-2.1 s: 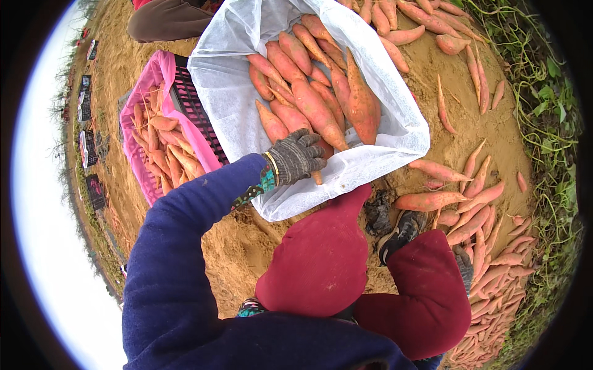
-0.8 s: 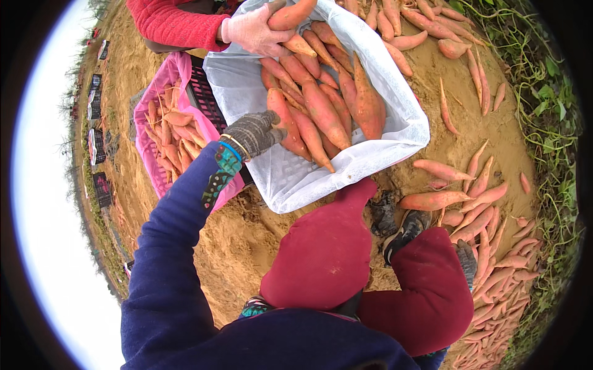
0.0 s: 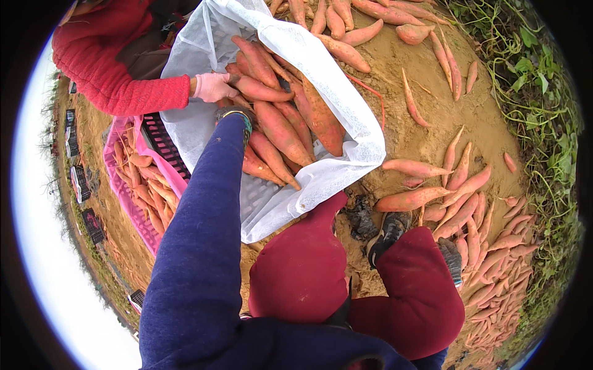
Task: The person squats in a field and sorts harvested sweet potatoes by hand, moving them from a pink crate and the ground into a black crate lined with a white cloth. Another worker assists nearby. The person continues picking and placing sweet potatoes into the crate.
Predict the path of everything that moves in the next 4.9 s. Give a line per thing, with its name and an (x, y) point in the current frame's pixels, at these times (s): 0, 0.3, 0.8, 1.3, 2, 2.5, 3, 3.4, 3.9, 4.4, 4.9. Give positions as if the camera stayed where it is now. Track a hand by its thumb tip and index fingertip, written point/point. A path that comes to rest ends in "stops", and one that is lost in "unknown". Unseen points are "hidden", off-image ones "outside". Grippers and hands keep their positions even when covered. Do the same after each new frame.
large thick sweet potato: (322, 118) (322, 118) (322, 118) (322, 118) (322, 118) (263, 130) hidden outside (488, 337) hidden (315, 135)
left hand: (253, 111)/(244, 98) (246, 118)/(242, 107) (253, 93)/(237, 89) (247, 107)/(237, 105) (324, 102)/(310, 85) (273, 129)/(260, 101) (338, 312)/(366, 172) (405, 284)/(390, 211) (431, 153)/(406, 75) (441, 210)/(444, 63) (311, 113)/(325, 96)
right hand: (473, 176)/(462, 150) (465, 165)/(459, 142) (461, 164)/(458, 142) (457, 159)/(458, 138) (451, 167)/(456, 149) (447, 215)/(451, 202) (433, 275)/(486, 220) (383, 309)/(420, 272) (451, 303)/(486, 262) (488, 260)/(519, 221) (502, 257)/(524, 223)

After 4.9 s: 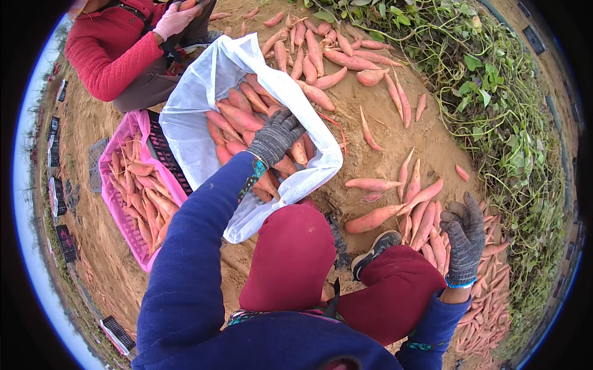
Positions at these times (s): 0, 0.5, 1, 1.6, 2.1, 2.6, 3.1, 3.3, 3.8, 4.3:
large thick sweet potato: (295, 148) (283, 161) (270, 153) stops
long slender sweet potato: (423, 195) (423, 195) (423, 195) (423, 195) (423, 195) (423, 195) (433, 190) (444, 190) (428, 181) (219, 133)
left hand: (289, 139)/(300, 126) (283, 137)/(285, 129) (285, 110)/(282, 102) (285, 110)/(281, 101) (268, 119)/(256, 109) (278, 148)/(272, 126) (252, 139)/(247, 127) (255, 130)/(251, 120) (382, 214)/(375, 161) (233, 142)/(236, 141)
right hand: (450, 225)/(464, 197) (434, 221)/(444, 196) (426, 221)/(434, 197) (419, 227)/(424, 199) (420, 225)/(426, 200) (480, 253)/(489, 242) (411, 205)/(411, 201) (444, 192)/(446, 187) (438, 218)/(446, 183) (457, 206)/(460, 186)

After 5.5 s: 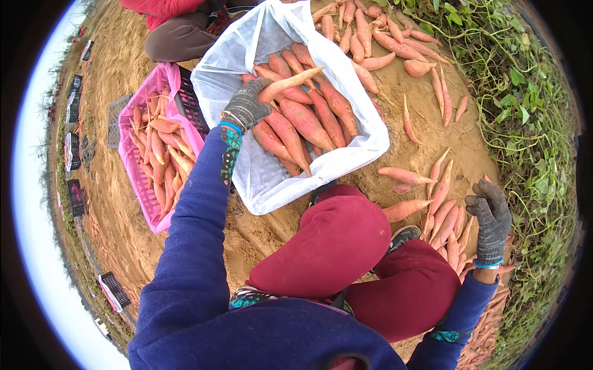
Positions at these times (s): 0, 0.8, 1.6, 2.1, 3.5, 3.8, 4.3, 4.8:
long slender sweet potato: (281, 87) (246, 100) stops
long curved sweet potato: (445, 228) (445, 228) (445, 228) (445, 228) (512, 219) (515, 223) (514, 244) (516, 143)
left hand: (268, 105)/(268, 84) (317, 134)/(323, 116) (308, 127)/(294, 105) (295, 108)/(284, 93) (458, 217)/(470, 192) (464, 224)/(467, 212) (466, 281)/(463, 282) (496, 227)/(495, 153)
right hand: (478, 202)/(483, 184) (471, 197)/(474, 182) (464, 191)/(468, 173) (477, 263)/(481, 260) (536, 248)/(539, 226) (541, 253)/(537, 232) (537, 236)/(529, 219) (515, 211)/(530, 183)

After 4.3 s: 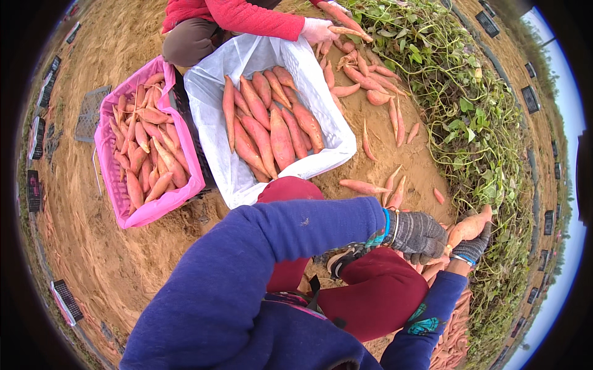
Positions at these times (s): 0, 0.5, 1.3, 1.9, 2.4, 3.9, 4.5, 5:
long curved sweet potato: (468, 228) (455, 139) (260, 143) (261, 146) (261, 146) (255, 135) (242, 102) (242, 102)
left hand: (432, 248)/(430, 253) (448, 193)/(441, 149) (261, 133)/(259, 138) (263, 163)/(265, 152) (266, 170)/(268, 161) (265, 143)/(262, 143) (237, 127)/(230, 116) (239, 117)/(228, 109)
right hand: (489, 222)/(479, 212) (462, 186)/(471, 168) (444, 196)/(447, 180) (427, 196)/(430, 180) (423, 204)/(424, 187) (421, 207)/(423, 191) (418, 204)/(418, 190) (421, 208)/(422, 192)

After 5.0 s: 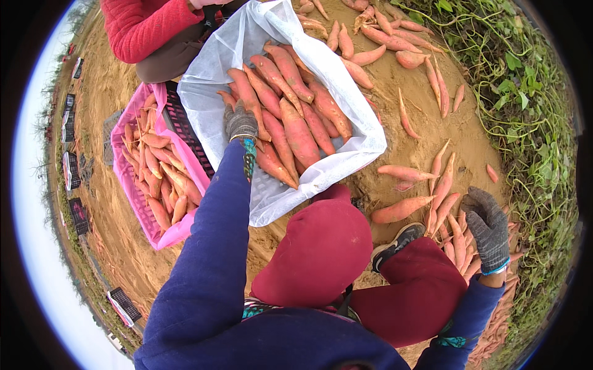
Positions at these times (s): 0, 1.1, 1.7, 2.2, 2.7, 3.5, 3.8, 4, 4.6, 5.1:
pale-tipped sweet potato: (443, 183) (466, 180) (377, 151) (253, 126) (251, 121) (239, 96) (244, 87) (257, 81) (252, 92) (252, 92)
sweet potato with thin tail: (445, 210) hidden (497, 243) (472, 260) (477, 234) (472, 228) (470, 224) (465, 218) (371, 133) (386, 146)
left hand: (251, 113)/(237, 105) (427, 192)/(440, 163) (365, 194)/(354, 158) (267, 130)/(267, 137) (264, 126)/(265, 132) (256, 119)/(232, 111) (265, 109)/(246, 100) (278, 106)/(261, 92) (357, 144)/(376, 130) (388, 158)/(395, 142)
right hand: (471, 216)/(473, 193) (451, 196)/(458, 196) (504, 220)/(509, 208) (488, 221)/(490, 202) (489, 190)/(476, 192) (486, 188)/(476, 182) (484, 186)/(477, 175) (483, 189)/(478, 167) (451, 176)/(461, 144) (401, 226)/(402, 217)

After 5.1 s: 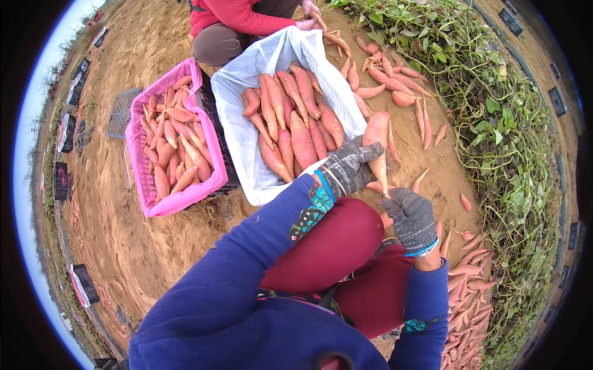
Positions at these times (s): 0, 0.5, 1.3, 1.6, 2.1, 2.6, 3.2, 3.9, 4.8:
sweet potato with thin tail: (376, 143) (310, 131) hidden hidden hidden hidden hidden hidden hidden
plump long-rooted sweet potato: hidden hidden (433, 261) (432, 271) (491, 214) (468, 214) (443, 182) (289, 167) hidden
left hand: (377, 149)/(383, 143) (299, 137)/(308, 122) (304, 121)/(304, 112) (392, 118)/(393, 100) (447, 202)/(440, 209) (431, 151)/(436, 167) (440, 138)/(435, 149) (298, 147)/(280, 135) (425, 176)/(432, 153)
right hand: (384, 203)/(385, 198) (463, 208)/(460, 201) (456, 266)/(463, 265) (430, 239)/(434, 239) (486, 224)/(487, 209) (471, 235)/(482, 212) (431, 200)/(461, 173) (457, 197)/(475, 178) (429, 246)/(437, 240)

